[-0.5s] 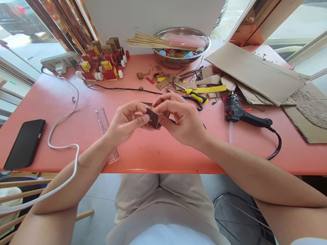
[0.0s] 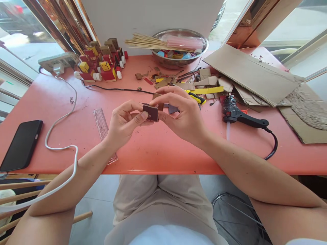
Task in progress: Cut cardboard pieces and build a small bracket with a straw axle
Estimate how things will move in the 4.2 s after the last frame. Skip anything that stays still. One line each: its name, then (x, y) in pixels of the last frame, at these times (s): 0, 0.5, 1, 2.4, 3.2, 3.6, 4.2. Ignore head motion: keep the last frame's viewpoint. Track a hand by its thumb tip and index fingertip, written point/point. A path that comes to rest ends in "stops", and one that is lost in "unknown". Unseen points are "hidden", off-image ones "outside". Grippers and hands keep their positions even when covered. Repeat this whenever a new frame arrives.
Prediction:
folded cardboard bracket with straw axle: (151, 113) (144, 97) (149, 104) (144, 104) (144, 100) (143, 102) (145, 103)
left hand: (151, 112)/(141, 115) (147, 108)/(147, 111) (151, 113)/(150, 115) (146, 114)/(151, 110) (142, 109)/(149, 108) (144, 111)/(150, 110) (149, 113)/(150, 111)
right hand: (153, 109)/(150, 110) (142, 111)/(147, 114) (154, 114)/(155, 113) (151, 112)/(160, 119) (148, 111)/(149, 118) (147, 112)/(150, 121) (152, 115)/(160, 122)

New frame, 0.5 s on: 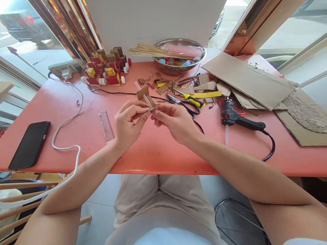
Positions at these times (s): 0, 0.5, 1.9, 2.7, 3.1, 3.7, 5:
folded cardboard bracket with straw axle: (148, 100) (152, 107) (147, 107) (147, 103) (146, 105) (149, 106) (151, 112)
left hand: (150, 110)/(150, 113) (154, 115)/(152, 118) (149, 116)/(153, 112) (146, 111)/(151, 110) (147, 113)/(153, 113) (152, 115)/(153, 113) (141, 108)/(144, 101)
right hand: (145, 113)/(150, 116) (156, 116)/(157, 115) (154, 115)/(162, 121) (151, 114)/(152, 120) (150, 114)/(152, 122) (154, 117)/(162, 124) (163, 109)/(160, 115)

